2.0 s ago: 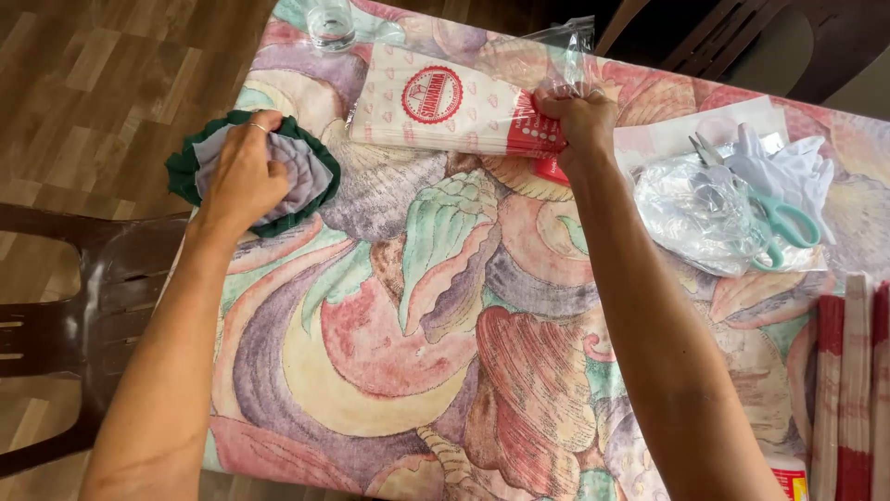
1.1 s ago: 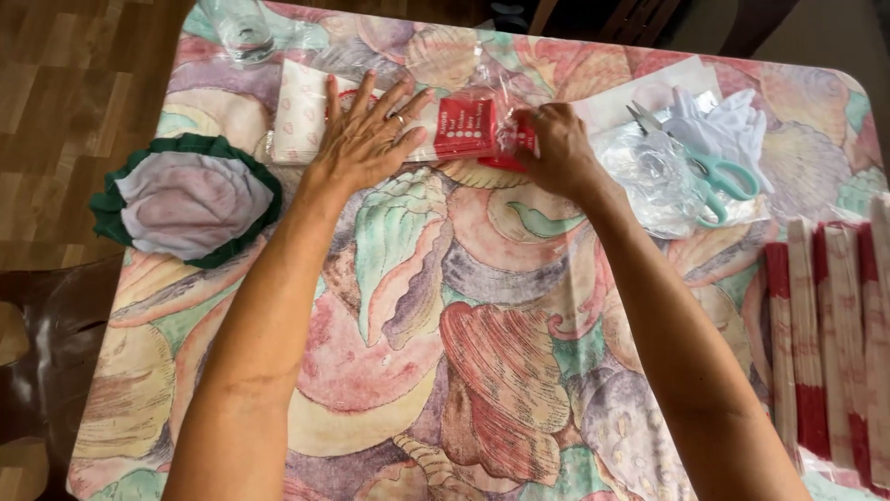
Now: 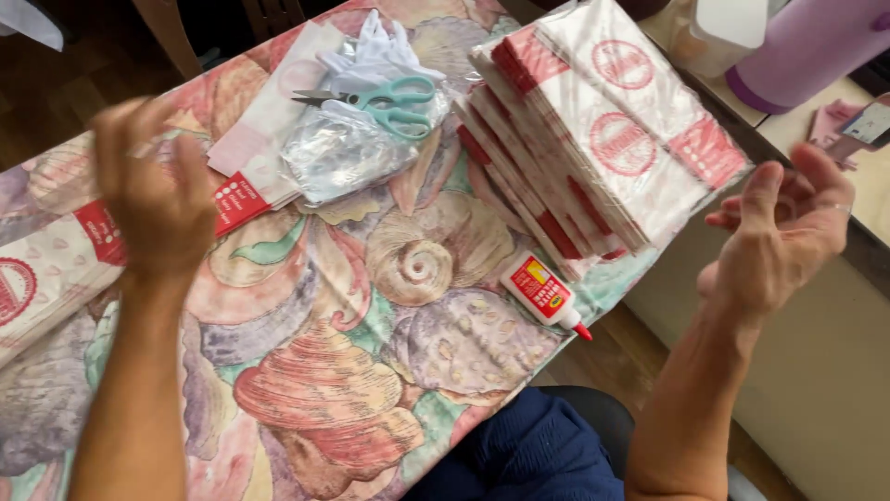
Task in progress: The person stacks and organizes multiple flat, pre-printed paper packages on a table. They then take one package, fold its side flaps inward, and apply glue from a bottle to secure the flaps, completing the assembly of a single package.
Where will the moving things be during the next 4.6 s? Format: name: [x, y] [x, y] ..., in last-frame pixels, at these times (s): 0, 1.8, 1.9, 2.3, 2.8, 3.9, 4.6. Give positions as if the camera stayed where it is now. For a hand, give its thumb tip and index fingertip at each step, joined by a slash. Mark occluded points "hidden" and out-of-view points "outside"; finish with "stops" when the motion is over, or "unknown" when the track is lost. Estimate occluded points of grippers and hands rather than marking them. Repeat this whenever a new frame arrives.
wide pack of shawarma wrappers: [622, 114] hidden [527, 184] [347, 342] [370, 333] outside [39, 238]
left hand: [176, 130]/[174, 110] [432, 205]/[366, 151] [370, 239]/[268, 140] [276, 371]/[220, 320] [353, 366]/[294, 295] outside outside

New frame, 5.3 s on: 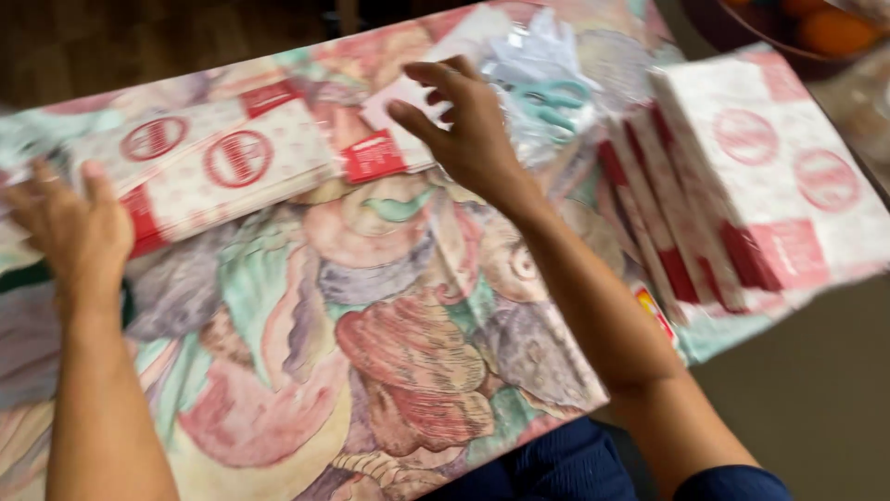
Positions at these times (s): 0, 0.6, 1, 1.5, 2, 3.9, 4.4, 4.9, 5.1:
wide pack of shawarma wrappers: [772, 164] [772, 164] [811, 201] [845, 269] [694, 239] [224, 139] stops
wide pack of shawarma wrappers: hidden hidden hidden [785, 179] [785, 179] [785, 179] [785, 179] [796, 176] [803, 186]
left hand: [95, 172]/[49, 156] [705, 230]/[673, 196] [752, 275]/[688, 249] [810, 358]/[718, 314] [536, 224]/[553, 235] unknown
right hand: [400, 107]/[411, 74] [852, 234]/[883, 229] [847, 286]/[881, 280] outside [846, 257]/[842, 271] [554, 154]/[582, 104] [867, 253]/[862, 275] [884, 261]/[827, 276] outside/[831, 290]

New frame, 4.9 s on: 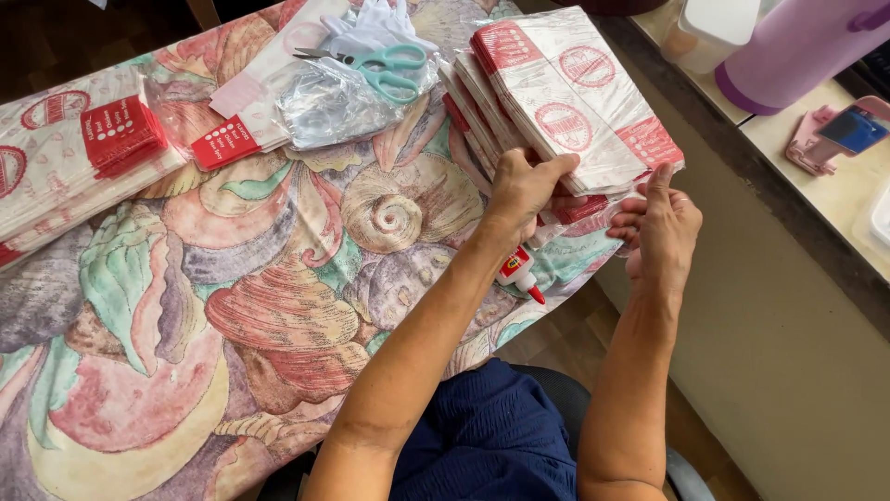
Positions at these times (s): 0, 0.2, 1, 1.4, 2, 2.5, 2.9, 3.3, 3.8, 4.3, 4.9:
wide pack of shawarma wrappers: [578, 100] [578, 107] [422, 129] outside [14, 144] [71, 134] stops
left hand: [581, 156]/[555, 161] [599, 171]/[554, 163] [299, 129]/[276, 114] outside outside unknown
right hand: [668, 163]/[643, 189] [676, 167]/[642, 200] [530, 153]/[554, 156] [47, 61]/outside [125, 98]/[118, 71] [285, 131]/[280, 111] [656, 190]/[631, 206] [656, 154]/[613, 200] [609, 158]/[601, 186] [617, 168]/[605, 178] [641, 169]/[640, 195]

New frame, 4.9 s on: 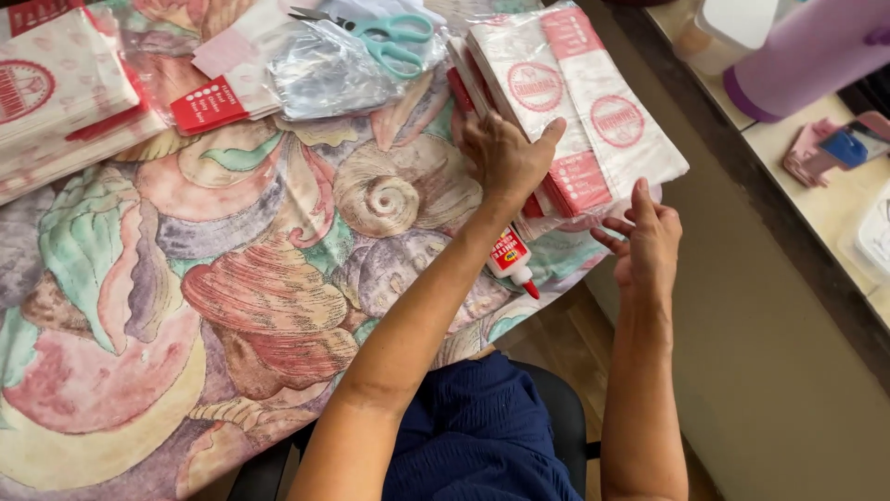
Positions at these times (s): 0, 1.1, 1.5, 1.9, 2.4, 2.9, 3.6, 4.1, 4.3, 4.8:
wide pack of shawarma wrappers: [576, 109] [456, 54] [391, 25] outside [27, 78] [14, 75] stops
bundle of shawarma wrapper packs: hidden [531, 104] [531, 104] [531, 104] [531, 104] [531, 104] [577, 95] [570, 98] stops
left hand: [561, 124]/[498, 115] [496, 81]/[476, 122] [153, 107]/[190, 103] outside outside [303, 86]/[289, 64] [534, 182]/[518, 189] [539, 180]/[532, 193] [521, 152]/[486, 144] [551, 121]/[505, 132]

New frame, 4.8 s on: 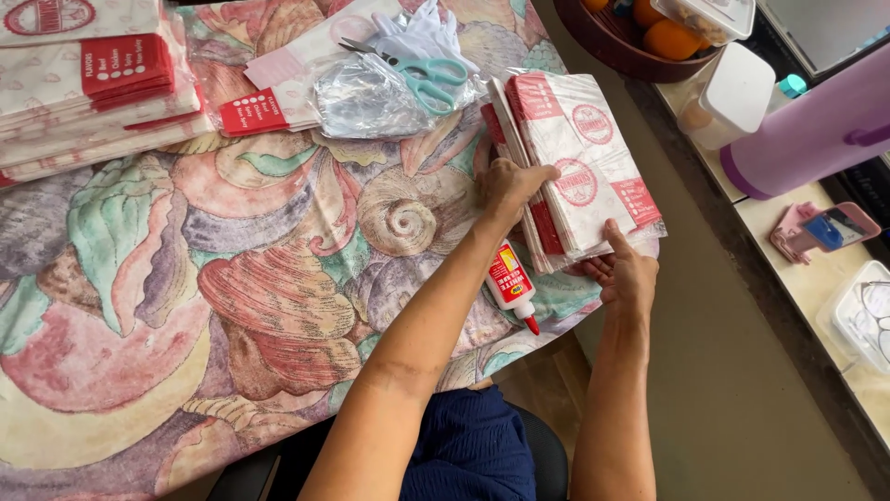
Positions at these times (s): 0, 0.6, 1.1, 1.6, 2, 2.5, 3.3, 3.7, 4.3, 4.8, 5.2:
bundle of shawarma wrapper packs: [581, 159] [570, 165] [540, 158] [331, 67] [37, 27] outside outside outside outside stops
white glue bottle with red tip: [510, 280] [510, 280] [510, 280] [510, 280] [510, 280] [510, 280] [510, 280] [510, 280] [510, 280] [510, 280] [510, 246]
left hand: [561, 172]/[517, 176] [549, 172]/[513, 138] [543, 180]/[505, 166] [298, 123]/[243, 118] outside outside outside outside outside outside [267, 288]/[271, 284]
right hand: [609, 217]/[613, 249] [625, 226]/[621, 236] [570, 262]/[591, 211] [413, 105]/[417, 40] outside outside outside outside [139, 8]/outside [413, 241]/[431, 165] [488, 244]/[516, 211]

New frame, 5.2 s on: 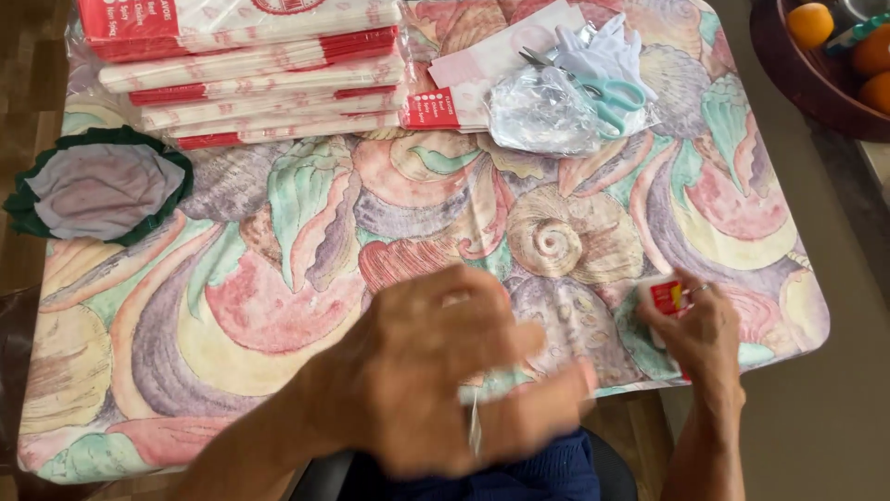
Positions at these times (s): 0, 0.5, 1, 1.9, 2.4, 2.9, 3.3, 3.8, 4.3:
white glue bottle with red tip: [667, 303] [725, 296] stops
clear plastic bag of foil sheets: [542, 113] [542, 113] [569, 115] [631, 265] [751, 182] [721, 163] stops
loose red and white shawarma wrappers: [456, 109] [456, 109] [483, 119] [370, 232] [353, 240] [344, 242] stops
teal-handled scissors: [594, 90] [594, 90] [594, 90] [594, 90] [594, 90] [594, 90] [594, 90] [618, 122] [682, 149]
white fabric glove: hidden [668, 65] [668, 65] [668, 65] [668, 65] [668, 65] [668, 65] [606, 66] [676, 86]
left hand: [548, 345]/[566, 348] [444, 146]/[458, 82] [457, 148]/[470, 78] [336, 293]/[329, 212] [451, 270]/[465, 223] [415, 263]/[416, 224] [469, 195]/[481, 162] [467, 88]/[452, 69] [463, 93]/[439, 82]
right hand: [644, 296]/[681, 266] [622, 207]/[659, 132] [594, 120]/[591, 103] [700, 295]/[675, 298] [819, 139]/[836, 105] [767, 229]/[740, 214] [639, 140]/[640, 117] [604, 147]/[624, 126] [671, 146]/[700, 129]

